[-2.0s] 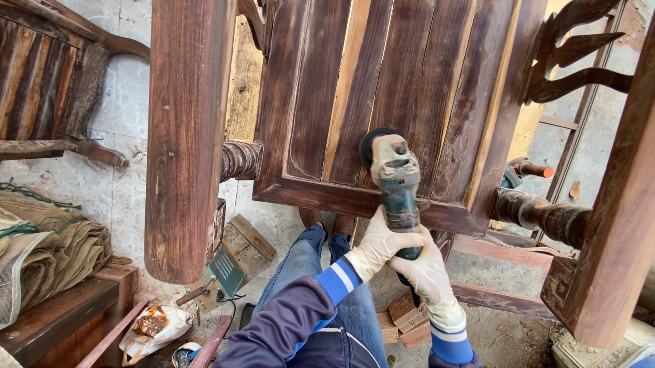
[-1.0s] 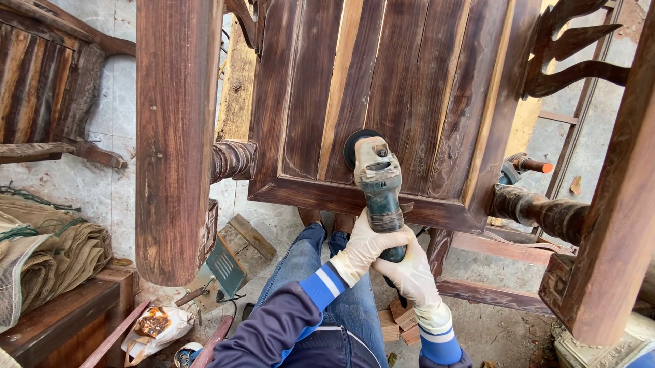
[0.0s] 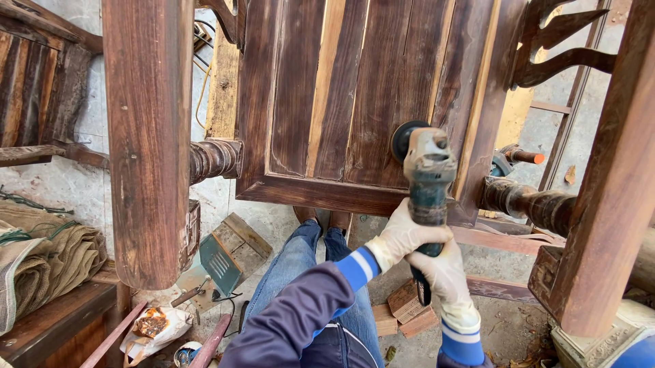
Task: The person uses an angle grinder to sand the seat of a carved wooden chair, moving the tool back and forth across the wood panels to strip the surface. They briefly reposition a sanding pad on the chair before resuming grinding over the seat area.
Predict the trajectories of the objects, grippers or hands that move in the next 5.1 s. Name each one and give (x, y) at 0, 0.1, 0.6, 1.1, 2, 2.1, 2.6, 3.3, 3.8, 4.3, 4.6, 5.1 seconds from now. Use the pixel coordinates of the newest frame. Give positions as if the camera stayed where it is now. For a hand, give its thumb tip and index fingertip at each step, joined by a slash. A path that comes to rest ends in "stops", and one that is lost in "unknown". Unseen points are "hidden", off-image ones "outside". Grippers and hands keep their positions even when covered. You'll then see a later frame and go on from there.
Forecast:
teal angle grinder with sanding disc: (428, 184) (422, 192) (432, 168) (432, 160) (442, 168) (443, 176) (436, 187) (429, 157) (381, 177) (372, 93) (354, 132) (336, 172)
left hand: (449, 236)/(438, 207) (442, 244)/(431, 214) (451, 219)/(441, 195) (450, 211)/(445, 190) (458, 220)/(446, 194) (459, 226)/(451, 198) (451, 240)/(442, 210) (448, 209)/(438, 185) (408, 224)/(397, 198) (397, 139)/(390, 122) (379, 175)/(374, 151) (358, 218)/(352, 191)
right hand: (407, 250)/(423, 236) (401, 257)/(417, 239) (409, 235)/(419, 223) (409, 230)/(422, 213) (417, 238)/(426, 229) (420, 242)/(427, 233) (411, 254)/(424, 234) (408, 229)/(421, 208) (374, 246)/(390, 217) (359, 169)/(374, 153) (348, 206)/(366, 180) (331, 243)/(350, 215)

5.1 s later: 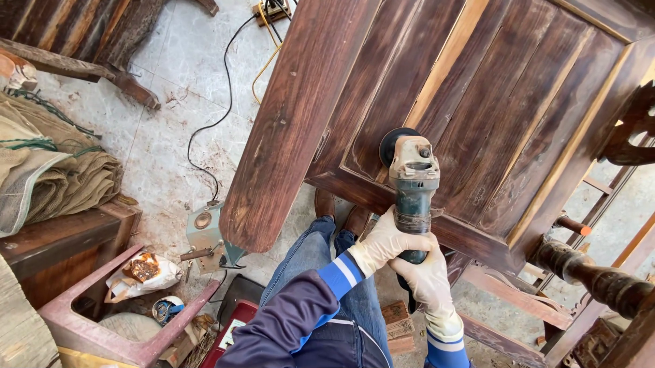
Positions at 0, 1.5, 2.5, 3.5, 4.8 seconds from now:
teal angle grinder with sanding disc: (412, 190) (380, 194) (492, 229) (455, 212) (416, 207)
left hand: (428, 241)/(420, 212) (395, 246)/(391, 216) (491, 285)/(485, 259) (469, 263)/(454, 235) (436, 255)/(428, 227)
right hand: (389, 256)/(410, 235) (359, 260)/(379, 236) (443, 283)/(450, 278) (424, 274)/(442, 263) (395, 271)/(417, 245)

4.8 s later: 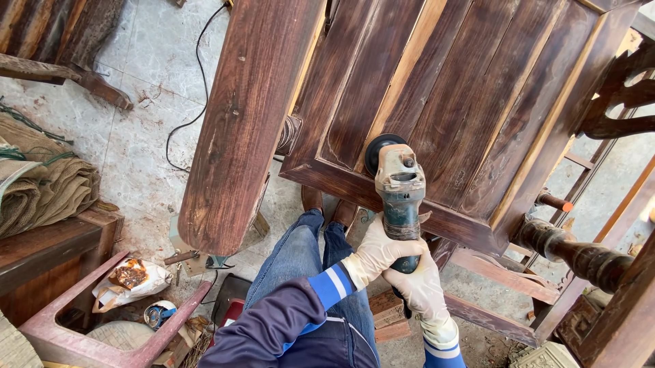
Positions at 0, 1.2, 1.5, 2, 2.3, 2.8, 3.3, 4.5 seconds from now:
teal angle grinder with sanding disc: (400, 199) (433, 189) (426, 206) (415, 202) (471, 209) (489, 217) stops
left hand: (422, 247)/(413, 219) (447, 239)/(436, 211) (443, 255)/(431, 227) (436, 251)/(427, 223) (483, 260)/(470, 232) (499, 266)/(489, 239) (495, 264)/(485, 236) (492, 266)/(483, 240)
right hand: (382, 266)/(404, 237) (404, 255)/(418, 243) (399, 271)/(418, 258) (393, 269)/(413, 248) (431, 267)/(446, 255) (450, 272)/(463, 260) (444, 273)/(455, 261) (442, 274)/(452, 262)

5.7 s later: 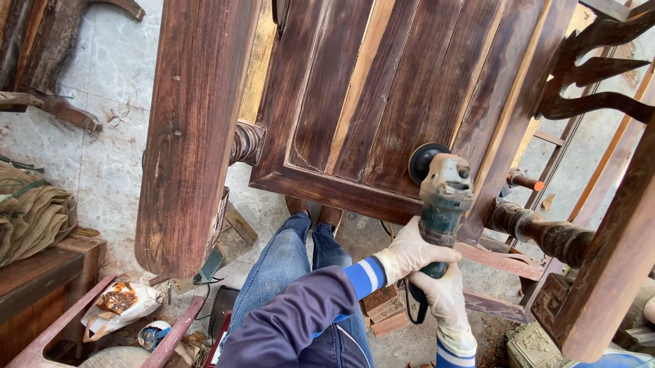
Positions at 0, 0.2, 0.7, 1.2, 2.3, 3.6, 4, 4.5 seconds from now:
teal angle grinder with sanding disc: (442, 206) (422, 199) (415, 162) (408, 193) (415, 197) (383, 191) (397, 197) (440, 205)
left hand: (456, 257)/(441, 227) (443, 246)/(430, 220) (434, 211)/(427, 188) (424, 241)/(413, 216) (426, 247)/(415, 220) (402, 239)/(399, 207) (414, 243)/(406, 218) (453, 251)/(445, 230)
right hand: (412, 271)/(422, 258) (402, 267)/(417, 253) (392, 230)/(408, 212) (381, 258)/(396, 247) (381, 262)/(399, 247) (362, 258)/(384, 235) (379, 264)/(398, 236) (415, 264)/(436, 244)

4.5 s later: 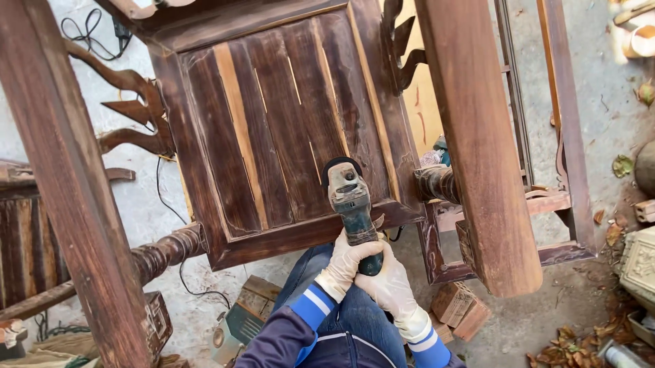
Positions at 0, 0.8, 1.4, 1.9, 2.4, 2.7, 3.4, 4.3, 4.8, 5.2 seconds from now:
teal angle grinder with sanding disc: (353, 210) (352, 191) (365, 207) (376, 206) (368, 165) (361, 140) (365, 153) (374, 219) (374, 204) (343, 204)
left hand: (378, 245)/(372, 227) (375, 226)/(369, 211) (386, 245)/(380, 226) (397, 245)/(388, 226) (389, 199)/(382, 185) (383, 171)/(377, 159) (388, 185)/(380, 171) (399, 256)/(389, 236) (396, 241)/(386, 222) (367, 238)/(360, 220)
right hand: (352, 272)/(372, 242) (349, 248)/(370, 221) (358, 269)/(380, 241) (363, 267)/(386, 244) (358, 224)/(377, 206) (356, 198)/(374, 180) (361, 214)/(379, 194) (370, 282)/(388, 260) (364, 267)/(382, 245) (343, 266)/(363, 241)

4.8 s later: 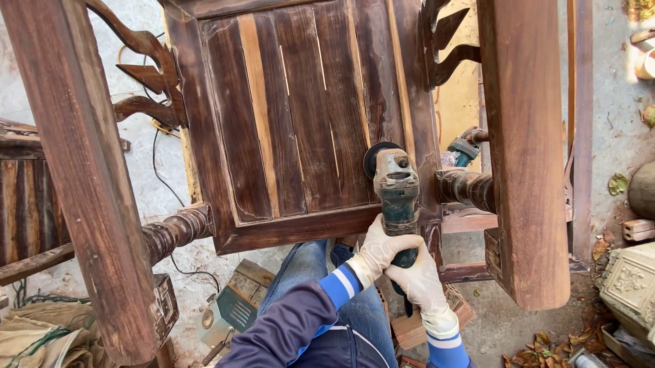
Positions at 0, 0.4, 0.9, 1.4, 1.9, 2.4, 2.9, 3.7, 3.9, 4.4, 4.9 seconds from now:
teal angle grinder with sanding disc: (396, 199) (364, 197) (374, 199) (357, 189) (379, 173) (339, 134) (286, 167) (298, 137) (296, 164) (281, 101) (284, 66)
left hand: (418, 240)/(407, 219) (389, 235)/(381, 215) (393, 238)/(387, 219) (379, 223)/(372, 209) (399, 207)/(393, 194) (362, 164)/(358, 153) (314, 186)/(313, 177) (326, 161)/(322, 152) (323, 186)/(318, 170) (307, 120)/(306, 111) (307, 86)/(307, 87)
right hand: (381, 263)/(400, 242) (361, 261)/(381, 237) (362, 262)/(386, 230) (354, 254)/(373, 225) (365, 238)/(383, 217) (331, 197)/(352, 175) (305, 226)/(319, 193) (309, 203)/(324, 176) (310, 227)/(323, 196) (297, 165)/(311, 145) (289, 135)/(304, 113)

